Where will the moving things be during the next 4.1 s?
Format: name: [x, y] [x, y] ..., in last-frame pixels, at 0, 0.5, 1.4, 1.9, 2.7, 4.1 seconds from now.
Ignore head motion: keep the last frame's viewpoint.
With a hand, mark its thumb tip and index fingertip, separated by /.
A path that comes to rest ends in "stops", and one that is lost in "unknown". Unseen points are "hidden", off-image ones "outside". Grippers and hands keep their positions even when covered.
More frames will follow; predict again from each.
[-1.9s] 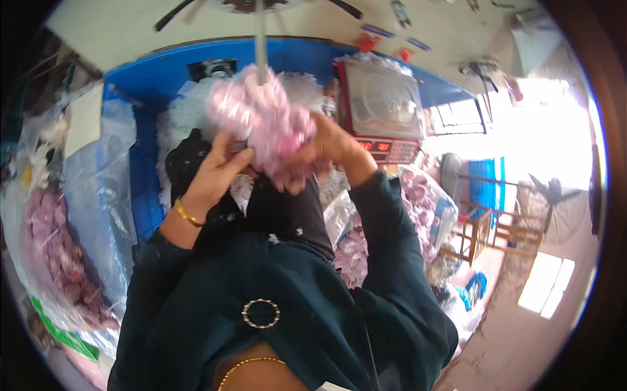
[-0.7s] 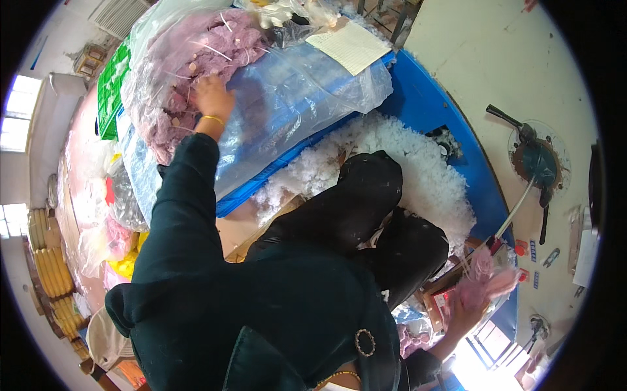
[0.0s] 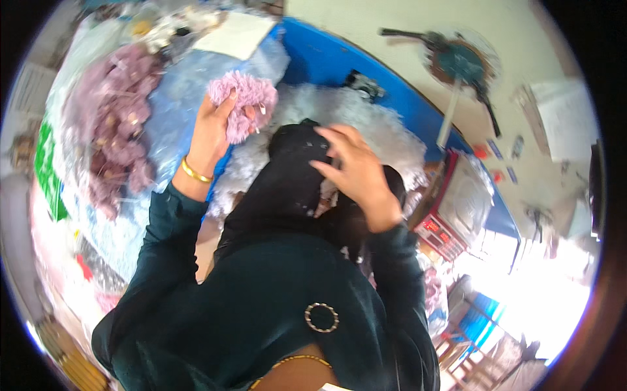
pink plush bunny doll: [243, 103] [366, 156] [416, 149] [427, 113] [439, 124] [407, 154]
left hand: [234, 95]/[243, 91] [344, 139]/[364, 119] [416, 138]/[413, 129] [427, 99]/[427, 107] [416, 143]/[422, 131] [420, 128]/[427, 134]
right hand: [322, 165]/[327, 136] [368, 170]/[371, 146] [431, 152]/[436, 150] [448, 94]/[456, 90] [455, 102]/[464, 101] [402, 169]/[415, 176]

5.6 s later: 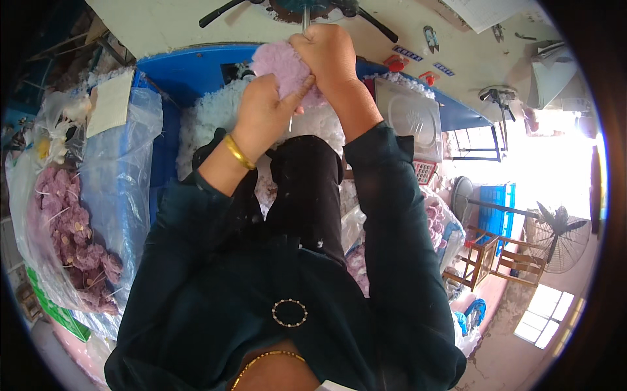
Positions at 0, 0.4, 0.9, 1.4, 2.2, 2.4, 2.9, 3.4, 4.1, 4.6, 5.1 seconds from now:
pink plush bunny doll: [286, 70] [283, 73] [285, 95] [297, 51] [280, 94] [306, 93] [270, 77] [283, 84] [324, 79] [308, 86] [407, 124]
left hand: [307, 91]/[292, 103] [303, 73]/[294, 92] [279, 86]/[292, 95] [296, 98]/[302, 77] [259, 85]/[281, 81] [288, 73]/[316, 80] [291, 96]/[292, 78] [308, 123]/[294, 79] [321, 109]/[297, 72] [297, 150]/[288, 120] [98, 244]/[90, 252]
right hand: [291, 47]/[304, 53] [294, 47]/[305, 55] [294, 66]/[305, 73] [305, 63]/[317, 70] [298, 85]/[311, 94] [324, 81]/[332, 89] [283, 115]/[302, 58] [280, 122]/[310, 63] [300, 106]/[327, 64] [297, 81]/[308, 56] [413, 116]/[422, 121]

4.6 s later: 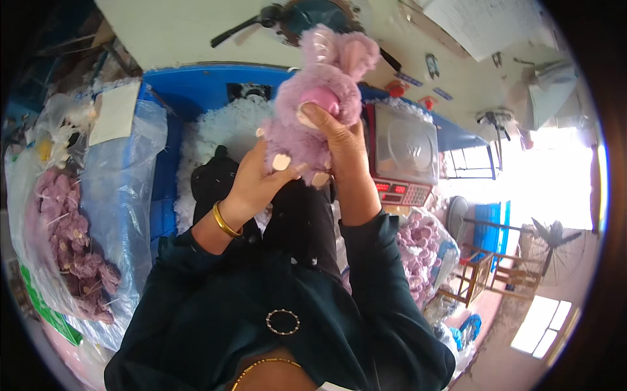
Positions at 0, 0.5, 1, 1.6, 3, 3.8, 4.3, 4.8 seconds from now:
pink plush bunny doll: [313, 112] [405, 146] [409, 145] [446, 219] hidden hidden hidden hidden
pink plush bunny doll: hidden hidden [92, 208] [209, 152] [298, 178] [305, 134] [305, 104] [314, 114]
left hand: [301, 176]/[294, 146] [96, 253]/[88, 260] [98, 213]/[94, 215] [181, 179]/[181, 161] [288, 191]/[288, 182] [287, 120]/[293, 114] [291, 83]/[301, 88] [298, 129]/[297, 112]
right hand: [305, 110]/[316, 83] [411, 139]/[420, 143] [434, 131]/[438, 142] [445, 200]/[458, 194] [304, 199]/[296, 169] [321, 132]/[324, 121] [315, 70]/[325, 56] [317, 92]/[327, 80]

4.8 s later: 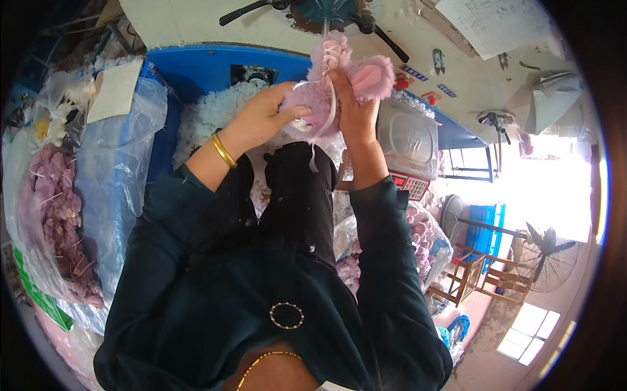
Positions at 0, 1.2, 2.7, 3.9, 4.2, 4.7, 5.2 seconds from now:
pink plush bunny doll: [321, 98] [305, 125] [300, 94] [309, 69] [303, 60] [316, 96] [298, 91]
left hand: [304, 112]/[303, 96] [285, 101]/[297, 102] [322, 133]/[312, 126] [310, 116]/[315, 93] [308, 95]/[309, 72] [307, 74]/[326, 82] [323, 99]/[320, 79]
right hand: [326, 76]/[337, 66] [329, 122]/[306, 122] [310, 68]/[322, 76] [323, 84]/[331, 93] [317, 61]/[326, 74] [332, 90]/[339, 100] [303, 134]/[320, 67]

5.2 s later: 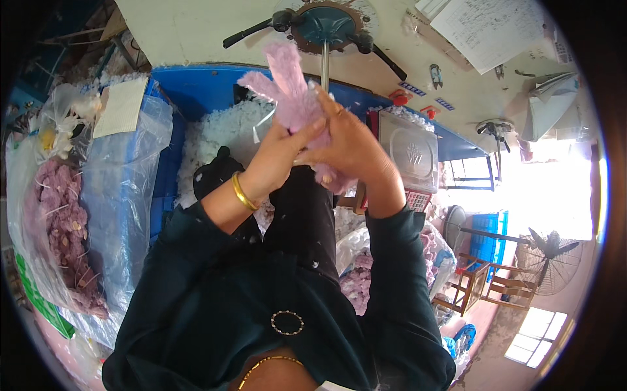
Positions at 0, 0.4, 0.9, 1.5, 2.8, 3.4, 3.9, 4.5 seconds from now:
pink plush bunny doll: [299, 112] [295, 108] [305, 107] [312, 120] hidden hidden hidden hidden
pink plush bunny doll: hidden hidden hidden hidden [75, 218] [96, 204] [251, 169] [282, 162]
left hand: [323, 121]/[320, 100] [322, 130]/[317, 102] [314, 133]/[303, 97] [314, 153]/[304, 107] [76, 213]/[75, 228] [102, 199]/[97, 196] [224, 204]/[215, 193] [269, 186]/[278, 160]
right hand: [305, 154]/[320, 88] [307, 135]/[319, 87] [294, 133]/[328, 85] [297, 151]/[328, 103] [408, 203]/[415, 182] [324, 191]/[318, 173] [258, 137]/[255, 131] [326, 164]/[309, 141]

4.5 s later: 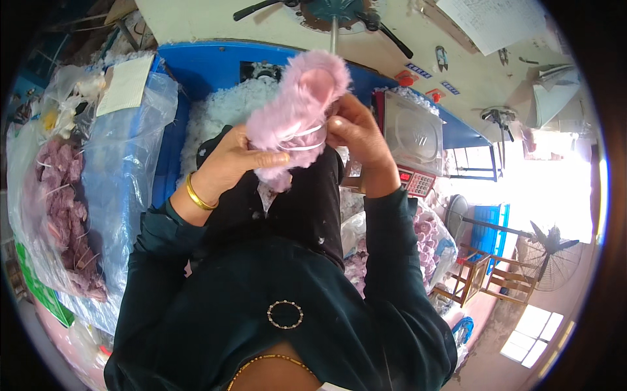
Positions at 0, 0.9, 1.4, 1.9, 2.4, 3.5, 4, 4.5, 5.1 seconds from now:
pink plush bunny doll: [292, 127] [323, 161] [312, 102] [322, 78] [338, 89] [320, 117] [310, 75] [313, 60] [319, 73]
left hand: [278, 151]/[288, 126] [303, 160]/[305, 150] [313, 91]/[317, 77] [312, 56]/[317, 60] [311, 108]/[314, 88] [297, 92]/[308, 94] [306, 67]/[316, 73] [328, 107]/[313, 87] [315, 62]/[311, 72]
right hand: [337, 129]/[319, 109] [325, 173]/[319, 149] [335, 104]/[343, 89] [334, 38]/[342, 38] [329, 72]/[341, 61] [329, 112]/[315, 110] [322, 73]/[334, 79] [323, 41]/[332, 49] [323, 31]/[330, 39]

